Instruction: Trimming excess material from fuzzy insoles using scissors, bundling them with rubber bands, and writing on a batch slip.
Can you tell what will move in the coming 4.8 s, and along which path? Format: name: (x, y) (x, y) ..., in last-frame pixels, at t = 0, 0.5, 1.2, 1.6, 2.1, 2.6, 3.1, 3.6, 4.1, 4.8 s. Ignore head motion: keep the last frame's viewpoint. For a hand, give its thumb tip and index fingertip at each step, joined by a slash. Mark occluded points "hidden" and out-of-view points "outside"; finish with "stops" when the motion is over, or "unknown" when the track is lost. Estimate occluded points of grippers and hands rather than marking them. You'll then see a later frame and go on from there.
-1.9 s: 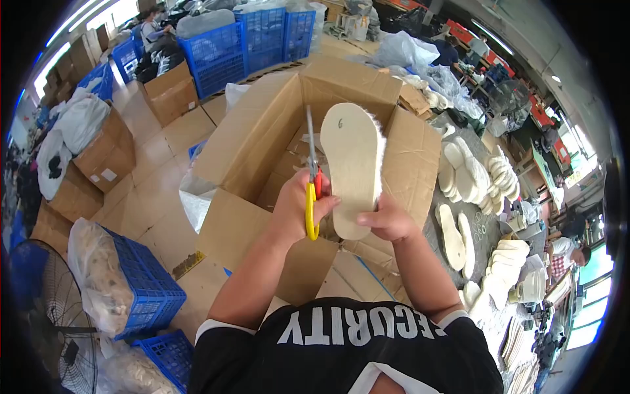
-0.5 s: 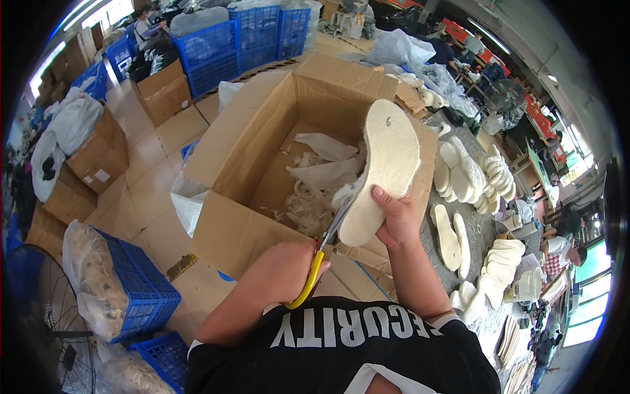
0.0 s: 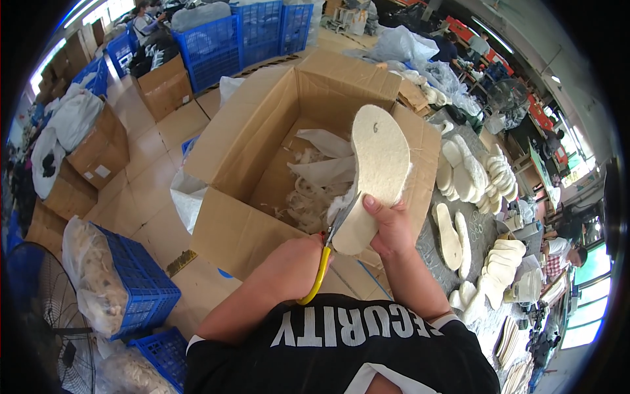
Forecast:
scissors with yellow and red handles: (326, 246) (329, 246) (327, 244) (327, 241) (298, 198) (322, 188) (326, 192) (334, 245) (338, 246) (344, 242)
cream fuzzy insole marked 6: (375, 179) (381, 181) (374, 181) (370, 184) (377, 181) (384, 189) (401, 197) (419, 193) (417, 191) (425, 196)
left hand: (330, 260)/(320, 253) (331, 257)/(320, 253) (335, 256)/(324, 257) (337, 254)/(325, 262) (323, 211)/(326, 205) (354, 212)/(338, 204) (352, 213)/(342, 211) (335, 256)/(325, 240) stops
right hand: (365, 199)/(369, 176) (368, 201)/(376, 177) (358, 204)/(363, 183) (357, 202)/(361, 182) (377, 193)/(368, 175) (364, 216)/(371, 188) (388, 210)/(389, 184) (393, 221)/(399, 191) (388, 223)/(398, 191) (390, 224)/(401, 198)

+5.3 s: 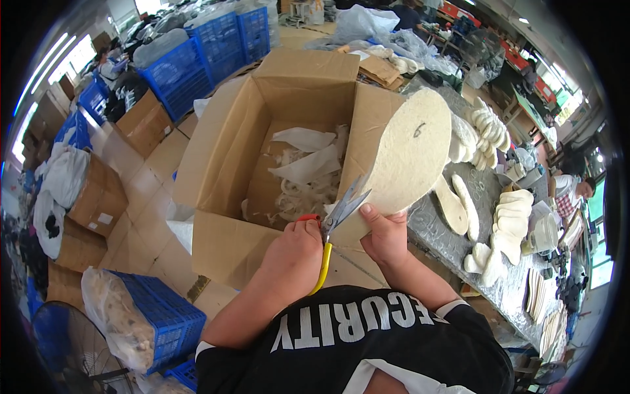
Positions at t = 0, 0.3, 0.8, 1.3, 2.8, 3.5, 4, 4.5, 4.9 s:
scissors with yellow and red handles: (327, 234) (323, 236) (296, 232) (283, 195) (410, 210) (437, 162) (377, 221) (330, 238) (327, 243)
cream fuzzy insole marked 6: (399, 169) (392, 168) (374, 165) (366, 176) (449, 197) stops
cream fuzzy insole marked 6: (468, 207) (468, 207) (468, 207) (468, 207) (466, 204) (454, 190) (420, 195) (376, 217) (372, 220)
left hand: (318, 246)/(311, 237) (312, 249)/(306, 241) (314, 244)/(306, 247) (322, 213)/(310, 197) (420, 221)/(413, 214) (452, 177)/(441, 173) (384, 228)/(368, 216) (339, 250)/(329, 239) (334, 254)/(325, 248)
right hand: (362, 209)/(373, 181) (357, 210)/(368, 179) (348, 205)/(353, 176) (360, 190)/(354, 171) (467, 198)/(463, 184) (458, 185)/(443, 169) (421, 169)/(400, 158) (363, 198)/(348, 184) (353, 203)/(339, 191)

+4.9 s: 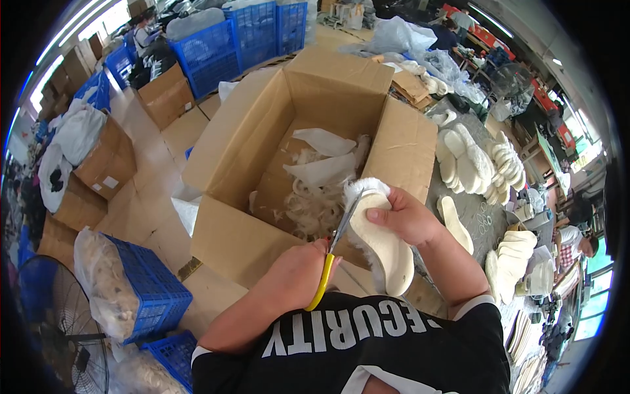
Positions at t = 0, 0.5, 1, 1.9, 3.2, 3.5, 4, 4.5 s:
scissors with yellow and red handles: (331, 251) (322, 252) (319, 252) (329, 240) (329, 248) (324, 252) (316, 261) (313, 265)
cream fuzzy insole marked 6: (380, 236) (370, 239) (364, 247) (385, 241) (402, 238) (390, 249) (374, 258) (370, 262)
left hand: (335, 263)/(327, 255) (336, 273)/(321, 258) (321, 265)/(316, 250) (292, 233)/(291, 225) (335, 265)/(324, 247) (326, 267)/(318, 254) (316, 277)/(308, 268) (312, 280)/(304, 272)
right hand: (365, 216)/(352, 201) (352, 220)/(339, 208) (346, 227)/(331, 212) (352, 207)/(341, 198) (372, 219)/(359, 203) (365, 228)/(351, 214) (351, 238)/(338, 225) (345, 247)/(330, 235)

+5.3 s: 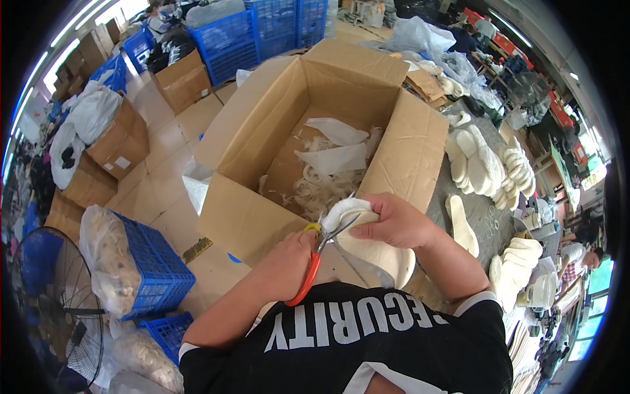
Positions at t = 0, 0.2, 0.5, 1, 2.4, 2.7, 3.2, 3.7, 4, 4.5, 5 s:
scissors with yellow and red handles: (318, 248) (319, 249) (319, 250) (315, 256) (309, 260) (306, 261) (303, 257) (298, 261) (299, 262) (305, 260) (301, 187)
cream fuzzy insole marked 6: (372, 243) (372, 245) (373, 246) (372, 251) (371, 257) (371, 258) (377, 256) (378, 253) (379, 258) (379, 257) (367, 212)
left hand: (320, 264)/(313, 247) (315, 260)/(312, 244) (307, 265)/(305, 259) (305, 270)/(298, 263) (302, 270)/(293, 265) (296, 272)/(288, 265) (300, 269)/(293, 259) (286, 271)/(283, 264) (289, 269)/(287, 261) (295, 269)/(284, 265) (327, 220)/(315, 202)
right hand: (351, 234)/(338, 221) (350, 239)/(336, 225) (354, 237)/(341, 223) (349, 245)/(343, 236) (349, 251)/(341, 244) (351, 253)/(347, 246) (370, 252)/(363, 244) (371, 249)/(365, 243) (366, 258)/(362, 249) (367, 257)/(361, 248) (354, 207)/(361, 180)

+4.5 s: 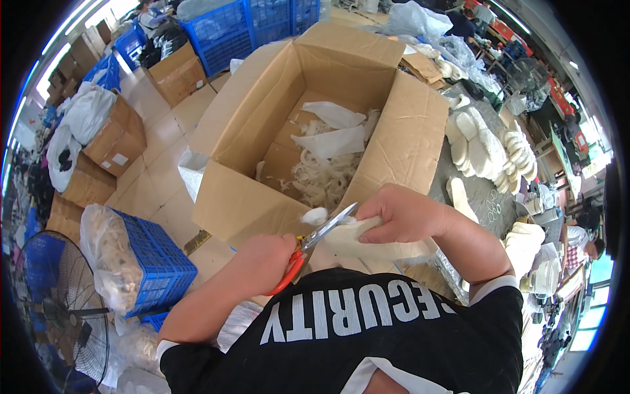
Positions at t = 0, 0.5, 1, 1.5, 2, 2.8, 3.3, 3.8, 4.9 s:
scissors with yellow and red handles: (303, 246) (297, 171) (283, 194) (306, 229) (309, 223) (317, 229) stops
cream fuzzy insole marked 6: (379, 241) (365, 195) (370, 165) (373, 160) (375, 161) (379, 165) (381, 172) stops
left hand: (293, 255)/(283, 251) (325, 204)/(312, 185) (308, 199)/(307, 205) (315, 243)/(291, 232) (313, 237)/(294, 227) (321, 239)/(306, 238) (317, 240)/(305, 237) stops
right hand: (366, 241)/(360, 232) (352, 189)/(358, 161) (351, 190)/(334, 177) (351, 177)/(345, 162) (355, 179)/(350, 163) (358, 187)/(357, 166) (354, 195)/(360, 169) (349, 202)/(357, 172) (346, 206)/(350, 184)

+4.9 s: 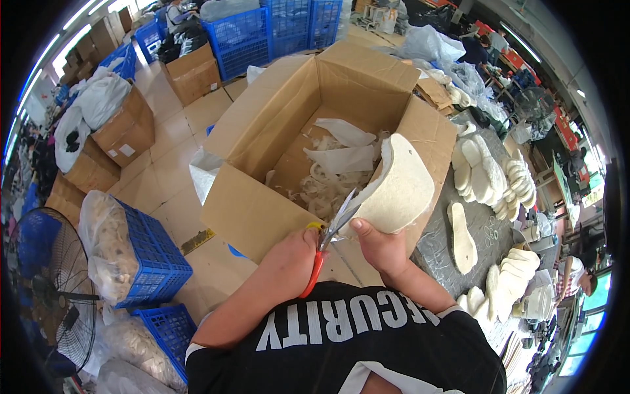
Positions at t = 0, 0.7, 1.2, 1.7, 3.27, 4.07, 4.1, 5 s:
scissors with yellow and red handles: (323, 243) (321, 227) (325, 224) (326, 232) (333, 193) (439, 223) (442, 225) (498, 229)
cream fuzzy insole marked 6: (462, 237) (462, 237) (462, 237) (462, 237) (462, 237) (462, 237) (462, 237) (483, 264)
cream fuzzy insole marked 6: (394, 188) (390, 177) (389, 177) (386, 178) (467, 204) (502, 305) stops
left hand: (324, 253)/(312, 246) (333, 236)/(335, 247) (328, 235)/(308, 231) (331, 241)/(315, 243) (355, 204)/(345, 199) (441, 235)/(437, 229) (444, 238)/(440, 231) (501, 255)/(498, 242)
right hand: (356, 220)/(361, 199) (364, 190)/(375, 169) (362, 197)/(374, 171) (358, 199)/(367, 174) (451, 215)/(459, 191) (479, 277)/(487, 275) (472, 266)/(479, 264) (499, 274)/(499, 256)

